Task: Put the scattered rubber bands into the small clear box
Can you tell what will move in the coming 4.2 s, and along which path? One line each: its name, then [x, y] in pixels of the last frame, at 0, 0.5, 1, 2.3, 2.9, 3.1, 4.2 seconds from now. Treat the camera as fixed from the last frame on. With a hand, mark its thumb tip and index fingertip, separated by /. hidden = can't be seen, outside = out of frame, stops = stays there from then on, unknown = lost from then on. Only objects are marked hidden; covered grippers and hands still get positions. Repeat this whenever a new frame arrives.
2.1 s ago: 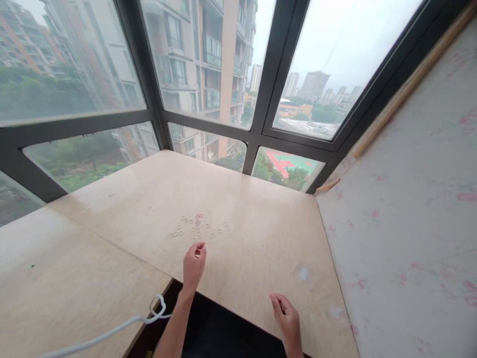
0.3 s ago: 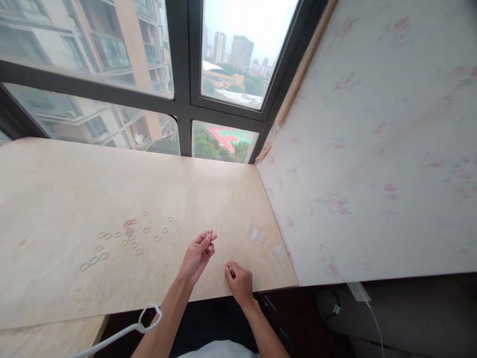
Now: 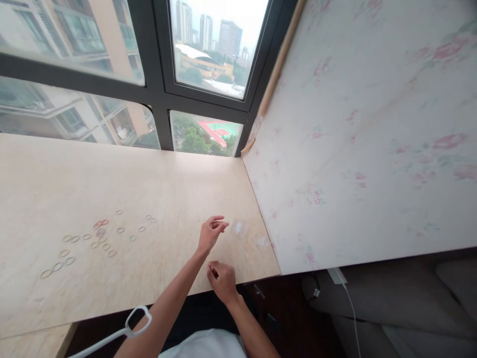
thin rubber band: [226, 225] [238, 221] hidden hidden hidden hidden hidden
thin rubber band: [133, 239] [133, 239] [133, 239] [133, 239] [135, 244] [138, 243] [234, 221]
left hand: [227, 223]/[225, 219] [237, 219]/[239, 220] [232, 225]/[237, 218] [183, 268]/[190, 264] [182, 273]/[191, 267] [183, 272]/[190, 267] [185, 265]/[190, 263]
right hand: [210, 267]/[207, 267] [212, 274]/[208, 277] [212, 275]/[207, 278] [138, 247]/[135, 241] [136, 244]/[139, 244] [138, 245]/[141, 242] [234, 219]/[235, 222]

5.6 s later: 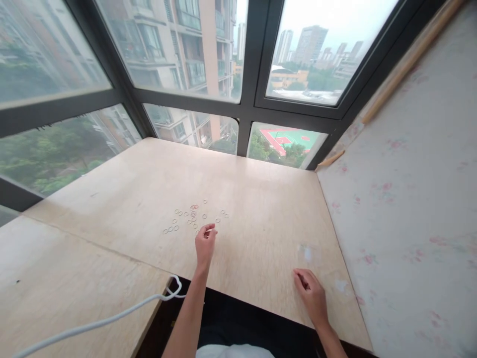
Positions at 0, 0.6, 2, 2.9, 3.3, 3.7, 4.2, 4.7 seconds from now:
thin rubber band: [226, 215] [226, 215] [229, 215] [291, 240] [309, 243] [308, 240] hidden hidden
left hand: [214, 230]/[214, 226] [180, 225]/[180, 220] [226, 216]/[229, 214] [291, 240]/[291, 236] [309, 243]/[309, 240] [306, 239]/[306, 237] [304, 249]/[304, 253] unknown

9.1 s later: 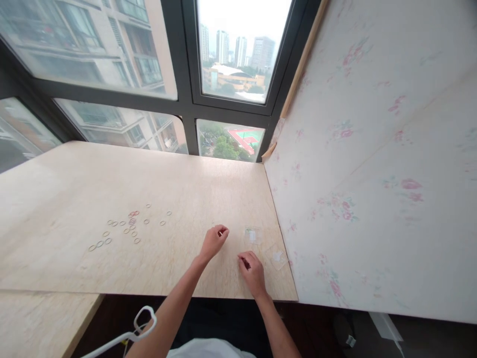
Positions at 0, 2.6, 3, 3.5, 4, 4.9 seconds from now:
thin rubber band: [108, 241] [110, 260] [174, 236] [253, 227] [257, 235] hidden
left hand: [227, 231]/[229, 234] [188, 273]/[190, 276] [185, 273]/[192, 271] [190, 267]/[196, 268] [192, 267]/[196, 268] [93, 249]/[99, 250]
right hand: [242, 259]/[237, 259] [124, 262]/[121, 261] [180, 235]/[186, 237] [254, 225]/[257, 226] [259, 233]/[260, 234] [239, 264]/[242, 261]

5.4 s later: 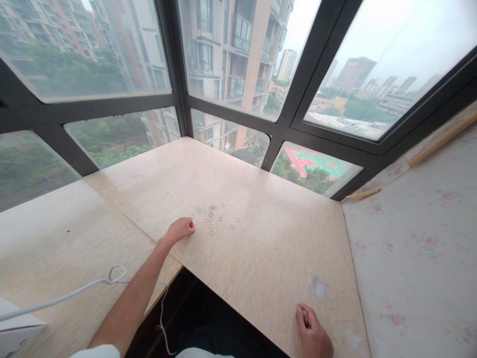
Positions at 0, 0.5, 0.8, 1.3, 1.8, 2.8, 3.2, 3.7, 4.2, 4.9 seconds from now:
thin rubber band: [193, 231] [244, 237] [296, 263] [319, 274] hidden hidden hidden hidden hidden hidden
thin rubber band: [238, 220] [238, 220] [238, 220] [238, 220] [238, 220] [239, 222] [253, 237] [320, 276] [328, 278] [314, 289]
left hand: [190, 230]/[191, 231] [248, 238]/[244, 239] [302, 265]/[297, 265] [322, 276]/[323, 274] [283, 269]/[283, 272] [267, 288]/[272, 291] [267, 288]/[272, 290] [270, 285]/[273, 289] stops
right hand: [299, 310]/[299, 308] [303, 307]/[298, 305] [306, 306]/[299, 302] [306, 310]/[299, 304] [303, 314]/[295, 311] [237, 224]/[239, 220] [250, 242]/[253, 242] [320, 274]/[321, 277] [328, 277]/[325, 280] [315, 293]/[314, 292]

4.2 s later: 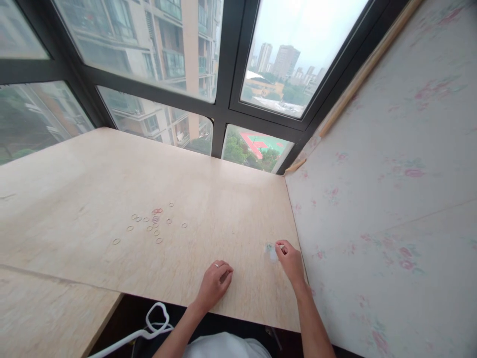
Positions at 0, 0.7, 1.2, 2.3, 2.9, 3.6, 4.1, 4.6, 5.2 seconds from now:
thin rubber band: [277, 245] [267, 257] [269, 258] [275, 247] hidden hidden hidden hidden hidden
thin rubber band: [138, 219] [138, 219] [138, 219] [138, 219] [138, 219] [137, 221] [140, 222] [183, 214] [275, 243]
left hand: [229, 273]/[233, 275] [229, 273]/[233, 275] [229, 273]/[233, 275] [229, 273]/[233, 275] [207, 261]/[210, 262] [134, 220]/[137, 223] [138, 226]/[136, 226] [185, 211]/[182, 218] [273, 245]/[276, 245]
right hand: [275, 244]/[275, 247] [268, 261]/[268, 260] [275, 263]/[270, 262] [275, 245]/[276, 250] [245, 279]/[245, 283] [245, 277]/[247, 275] [247, 273]/[248, 273] [250, 269]/[248, 271] [253, 268]/[250, 268]

